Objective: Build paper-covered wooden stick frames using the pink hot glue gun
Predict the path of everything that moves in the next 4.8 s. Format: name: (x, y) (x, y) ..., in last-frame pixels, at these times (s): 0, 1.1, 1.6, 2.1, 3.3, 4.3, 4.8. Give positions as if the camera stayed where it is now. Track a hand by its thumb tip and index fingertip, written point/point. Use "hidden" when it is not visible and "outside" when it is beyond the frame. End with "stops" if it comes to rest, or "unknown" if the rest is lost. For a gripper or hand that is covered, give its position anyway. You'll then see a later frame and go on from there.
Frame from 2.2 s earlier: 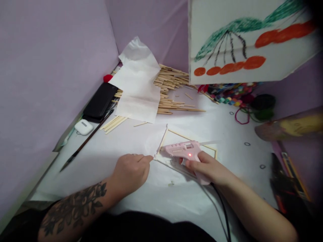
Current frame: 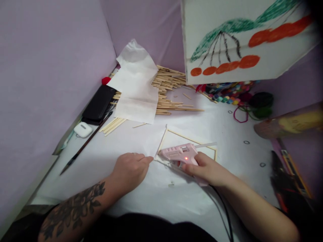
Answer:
pink hot glue gun: (184, 155) (184, 155) (184, 155) (185, 155) (194, 166) (185, 155) (183, 156)
left hand: (148, 160)/(152, 160) (151, 167)/(160, 165) (151, 169)/(162, 163) stops
right hand: (181, 167)/(179, 168) (182, 166)/(187, 170) (181, 166)/(188, 171) (183, 167)/(187, 172) (191, 177)/(194, 180) (184, 168)/(184, 171) (182, 168)/(181, 169)

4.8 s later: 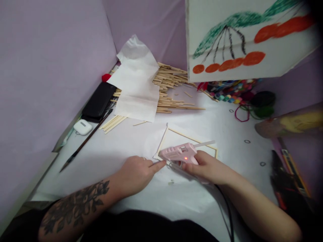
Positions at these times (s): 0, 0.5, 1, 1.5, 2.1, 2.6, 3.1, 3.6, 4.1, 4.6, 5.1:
pink hot glue gun: (184, 155) (185, 152) (185, 155) (187, 156) (203, 164) (228, 176) (265, 176) (234, 147) (243, 155) (238, 159) (236, 160)
flat paper-covered stick frame: (185, 141) (185, 141) (185, 141) (185, 141) (185, 141) (185, 141) (185, 141) (188, 149) (188, 130) stops
left hand: (151, 168)/(164, 162) (150, 168)/(164, 162) (150, 168)/(163, 162) (150, 165)/(160, 160) (151, 165)/(159, 160) (152, 165)/(158, 158) (152, 159)/(156, 152) (176, 169)/(179, 171) (185, 149)/(189, 148) (184, 149)/(189, 149) (182, 148)/(189, 149)
right hand: (182, 166)/(181, 168) (183, 164)/(184, 168) (186, 169)/(183, 168) (188, 170)/(192, 172) (207, 178)/(210, 179) (233, 195)/(239, 197) (263, 193)/(251, 184) (226, 154)/(216, 152) (243, 167)/(228, 161) (237, 169)/(226, 167) (237, 173)/(222, 168)

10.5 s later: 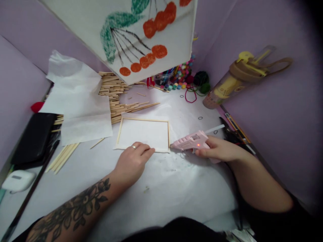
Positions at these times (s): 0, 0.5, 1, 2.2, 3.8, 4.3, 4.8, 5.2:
pink hot glue gun: (194, 142) (193, 142) (197, 140) (199, 131) (181, 151) (172, 151) (169, 152) (169, 151)
flat paper-covered stick frame: (143, 134) (143, 134) (144, 135) (132, 177) outside outside outside outside
left hand: (143, 152)/(154, 150) (143, 152)/(154, 151) (148, 154)/(153, 151) (129, 146)/(128, 148) (38, 175)/(76, 155) (46, 187)/(79, 165) (41, 191)/(81, 166) (44, 189)/(77, 168)
right hand: (194, 153)/(186, 150) (193, 154)/(187, 151) (195, 151)/(190, 149) (194, 140)/(189, 141) (158, 191)/(155, 181) (148, 188)/(151, 181) (147, 187)/(151, 184) (148, 188)/(155, 185)

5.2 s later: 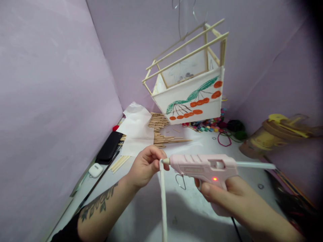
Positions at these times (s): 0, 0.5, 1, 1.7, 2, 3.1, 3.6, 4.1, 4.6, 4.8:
flat paper-covered stick frame: (164, 200) (162, 200) (161, 200) (158, 199) (155, 202) (157, 203) (158, 204) (161, 205) stops
right hand: (197, 182)/(197, 192) (197, 183)/(194, 189) (195, 186)/(196, 193) (197, 192)/(194, 195) (198, 188)/(191, 187) (198, 185)/(194, 184) (199, 183)/(195, 182) stops

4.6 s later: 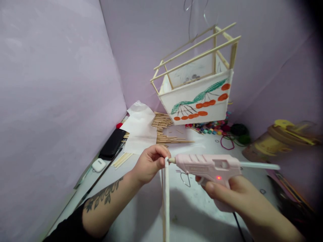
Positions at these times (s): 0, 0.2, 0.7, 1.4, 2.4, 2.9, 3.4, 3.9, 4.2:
flat paper-covered stick frame: (166, 200) (166, 200) (167, 200) (165, 200) (165, 200) (166, 201) (163, 200) (164, 200) (143, 202)
left hand: (165, 162)/(166, 162) (165, 162)/(167, 162) (165, 162)/(166, 161) (164, 160)/(166, 160) (164, 161)/(166, 161) (164, 162)/(165, 161) (162, 159)/(164, 160) (162, 159)/(164, 159) (152, 142)/(153, 148)
right hand: (201, 181)/(195, 183) (201, 181)/(196, 182) (202, 182)/(197, 183) (202, 184)/(197, 183) (200, 181)/(196, 181) (201, 183)/(195, 182) (201, 184)/(194, 182) (201, 186)/(192, 183) (206, 179)/(198, 176)

